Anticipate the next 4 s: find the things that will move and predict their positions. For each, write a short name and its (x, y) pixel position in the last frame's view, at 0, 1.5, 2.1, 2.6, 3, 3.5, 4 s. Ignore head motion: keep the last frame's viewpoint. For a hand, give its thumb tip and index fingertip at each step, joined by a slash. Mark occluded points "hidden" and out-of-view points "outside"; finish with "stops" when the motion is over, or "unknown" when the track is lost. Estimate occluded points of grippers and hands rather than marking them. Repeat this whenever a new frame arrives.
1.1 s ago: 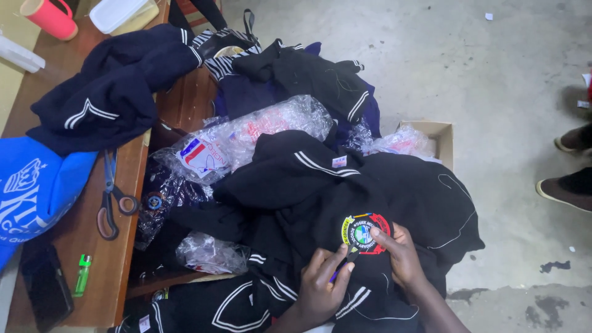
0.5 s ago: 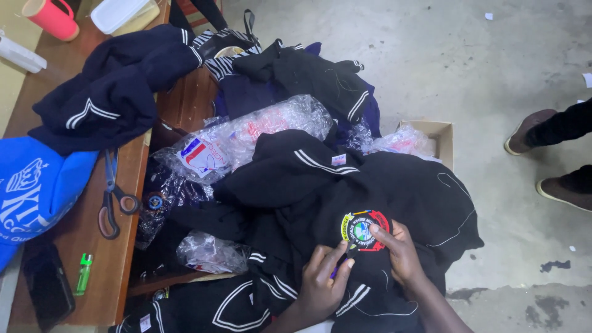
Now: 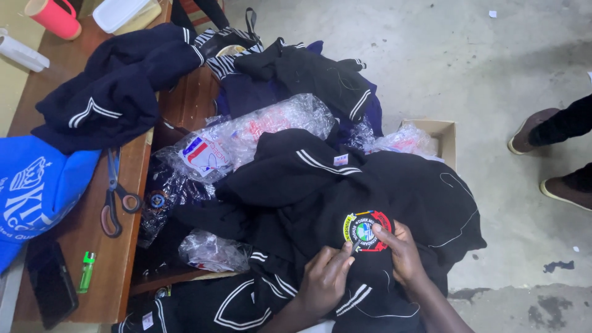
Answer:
small purple thread snips: (348, 256) (346, 256) (342, 254) (334, 228) (335, 222) (339, 216) (335, 223)
left hand: (349, 259)/(350, 244) (348, 258)/(346, 243) (349, 257)/(348, 243) (337, 231)/(357, 231) (338, 229)/(355, 229) (344, 224)/(355, 226) (344, 228)/(354, 229)

